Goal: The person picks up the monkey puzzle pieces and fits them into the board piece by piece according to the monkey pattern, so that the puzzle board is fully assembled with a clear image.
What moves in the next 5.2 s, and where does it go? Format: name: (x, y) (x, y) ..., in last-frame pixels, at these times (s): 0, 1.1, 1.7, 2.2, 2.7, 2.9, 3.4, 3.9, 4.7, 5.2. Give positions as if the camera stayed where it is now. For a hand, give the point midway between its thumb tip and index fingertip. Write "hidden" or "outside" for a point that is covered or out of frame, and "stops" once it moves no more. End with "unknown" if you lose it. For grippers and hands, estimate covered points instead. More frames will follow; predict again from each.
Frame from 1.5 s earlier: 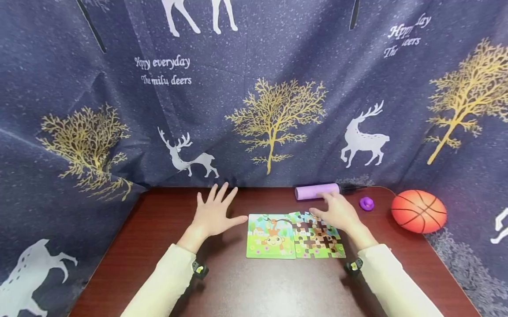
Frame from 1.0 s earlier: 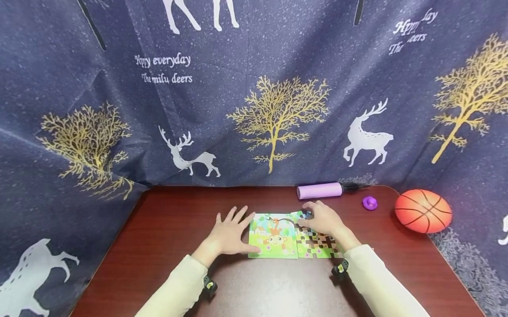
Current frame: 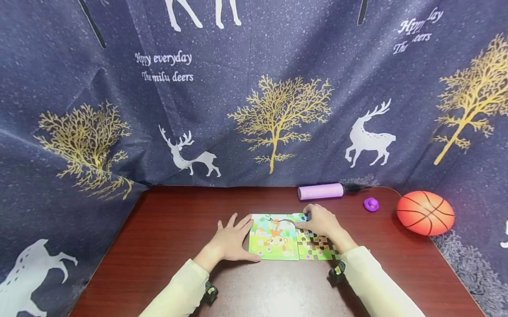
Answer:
green and white corner puzzle piece: (298, 217) (299, 216) (293, 217) (277, 220) (263, 221) (259, 221) stops
right hand: (300, 220) (301, 215) (293, 213) (276, 218) (264, 219) (261, 219) (262, 220) (267, 222) (292, 217) (304, 213)

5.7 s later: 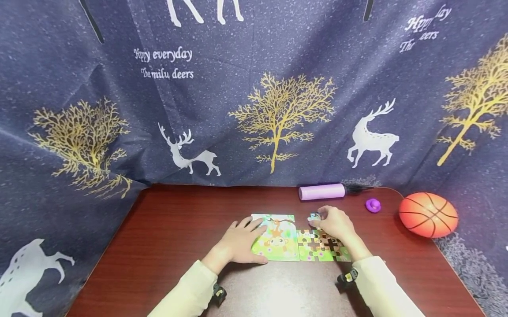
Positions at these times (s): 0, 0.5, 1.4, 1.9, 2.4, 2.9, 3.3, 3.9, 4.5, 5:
blue puzzle piece with monkey tail: (314, 217) (316, 217) (316, 216) (316, 215) (315, 216) (313, 217) (301, 219) (282, 220) (274, 220) (272, 220)
right hand: (314, 218) (318, 218) (318, 217) (317, 216) (321, 213) (321, 216) (307, 218) (288, 223) (282, 223) (279, 224)

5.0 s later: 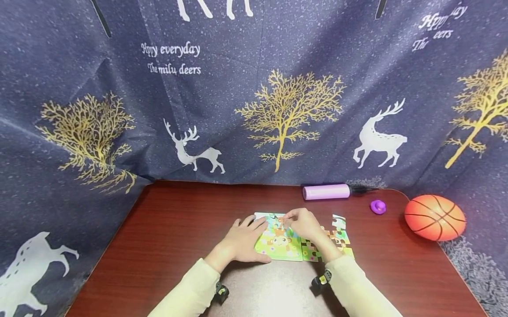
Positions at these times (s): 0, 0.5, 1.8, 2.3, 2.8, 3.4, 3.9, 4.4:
right hand: (283, 223) (282, 223) (282, 225) (304, 219) (323, 223) (325, 225) (336, 221) (339, 226)

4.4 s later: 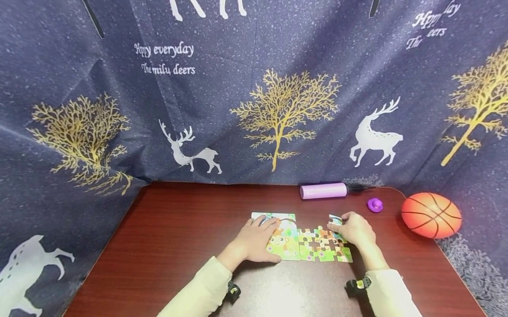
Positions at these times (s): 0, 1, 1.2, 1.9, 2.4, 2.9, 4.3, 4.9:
corner puzzle piece with dark branch: (335, 220) (335, 218) (332, 217) (299, 221) (287, 220) stops
right hand: (336, 224) (337, 215) (334, 213) (301, 219) (289, 220) (289, 220) (297, 221) (306, 236)

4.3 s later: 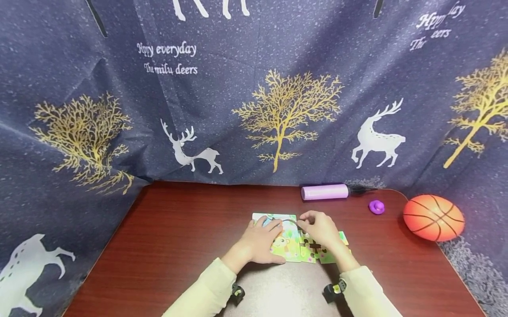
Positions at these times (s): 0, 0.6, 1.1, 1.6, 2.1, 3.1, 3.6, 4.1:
left hand: (283, 244) (282, 242) (259, 240) stops
right hand: (298, 223) (307, 237) stops

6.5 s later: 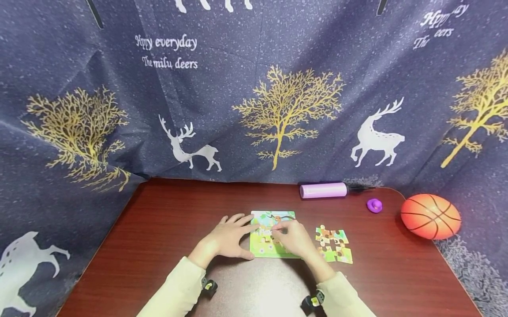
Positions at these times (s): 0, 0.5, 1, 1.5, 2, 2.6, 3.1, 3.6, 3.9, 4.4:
right hand: (271, 233) (269, 233) (268, 234) (272, 232) (319, 233) (324, 238) (325, 239) (324, 237) (324, 234) (325, 232)

